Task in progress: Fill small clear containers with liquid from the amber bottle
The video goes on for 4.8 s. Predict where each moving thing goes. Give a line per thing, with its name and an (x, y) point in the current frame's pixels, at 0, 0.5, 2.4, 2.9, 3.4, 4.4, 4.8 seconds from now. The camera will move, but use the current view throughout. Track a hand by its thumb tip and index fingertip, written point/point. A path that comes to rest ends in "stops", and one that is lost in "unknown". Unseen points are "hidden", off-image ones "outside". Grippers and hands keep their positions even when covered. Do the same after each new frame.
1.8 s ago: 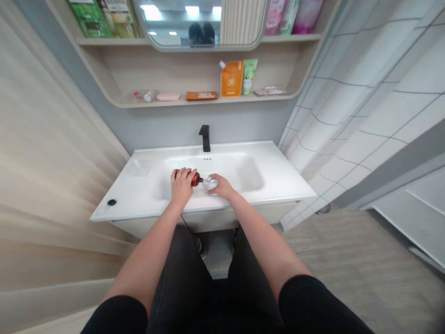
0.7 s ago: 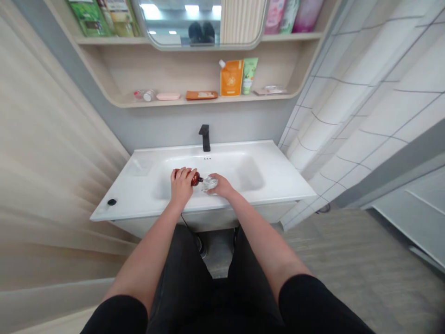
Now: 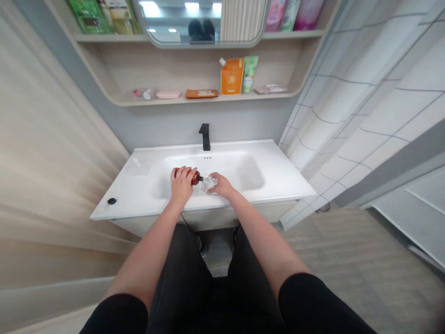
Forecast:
amber bottle: (188, 175) (188, 176) (144, 179) (130, 178) stops
white pump cap: (102, 210) (102, 210) (102, 210) (99, 210) (96, 210) (126, 184) (202, 168)
left hand: (190, 180)/(197, 169) (191, 180)/(197, 169) (155, 178)/(138, 173) (140, 177)/(117, 170) (105, 209)/(96, 205) (120, 185)/(121, 182) (199, 164)/(200, 167)

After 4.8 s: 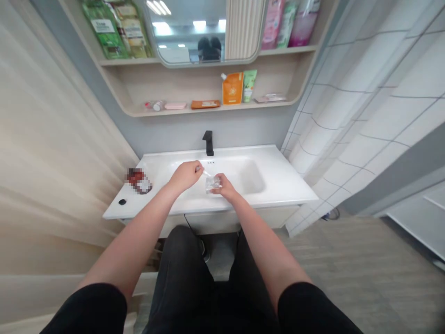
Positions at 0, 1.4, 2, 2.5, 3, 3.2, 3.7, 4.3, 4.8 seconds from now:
small clear container: (213, 185) (215, 186) (214, 185) (214, 185) (213, 185) (214, 186) (212, 187) (234, 175) (286, 170)
white pump cap: (204, 172) (210, 179) (210, 179) (209, 180) (209, 179) (209, 180) (207, 180) (232, 168) (290, 164)
left hand: (202, 169)/(202, 171) (210, 180)/(211, 174) (209, 180)/(211, 173) (209, 179)/(210, 173) (208, 180)/(210, 173) (212, 183)/(209, 174) (214, 184)/(210, 172) (205, 176)/(203, 171) (210, 181)/(210, 176)
right hand: (211, 191)/(216, 179) (211, 191)/(215, 180) (210, 191)/(215, 179) (210, 191)/(215, 180) (210, 191)/(214, 180) (209, 193)/(213, 181) (210, 193)/(211, 181) (229, 179)/(239, 171) (278, 172)/(295, 169)

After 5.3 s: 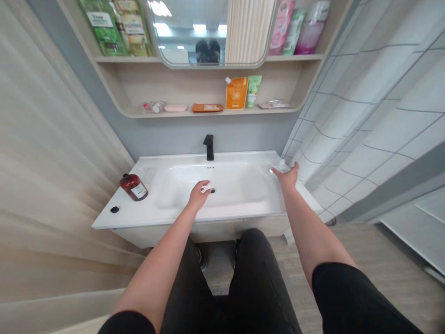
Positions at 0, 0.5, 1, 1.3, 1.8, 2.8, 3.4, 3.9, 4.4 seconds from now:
small clear container: (144, 175) (149, 172) (154, 168) (157, 166) (213, 194) stops
white pump cap: hidden hidden hidden hidden (206, 191) (208, 192) (207, 192) (207, 194) (178, 203)
left hand: (210, 189)/(210, 182) (179, 169)/(178, 165) (164, 153)/(156, 156) (171, 158)/(165, 161) (207, 190)/(207, 192) (209, 192)/(208, 192) (211, 193)/(207, 195) (210, 190)/(206, 198) unknown
right hand: (273, 167)/(294, 161) (228, 195)/(228, 193) (231, 194)/(230, 192) (230, 194)/(229, 191) (222, 199)/(221, 185) (218, 203)/(214, 187) (217, 203)/(213, 187) (218, 203)/(214, 187) (220, 202)/(216, 183)

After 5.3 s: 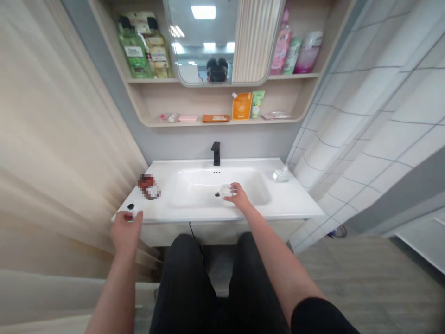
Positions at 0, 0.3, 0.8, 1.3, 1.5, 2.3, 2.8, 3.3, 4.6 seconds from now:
amber bottle: (149, 186) (149, 186) (149, 186) (166, 184) (193, 187) (206, 190) stops
white pump cap: (132, 217) (140, 209) (141, 207) stops
left hand: (143, 212)/(134, 216) (146, 208)/(139, 210) (154, 187)/(131, 180) (173, 183)/(161, 179) (200, 190)/(192, 180) (209, 195)/(208, 183) (206, 194)/(210, 183) stops
right hand: (223, 198)/(231, 187) (223, 199)/(230, 187) (223, 198)/(230, 187) (223, 199)/(229, 186) (223, 199)/(227, 186) (223, 203)/(224, 187) stops

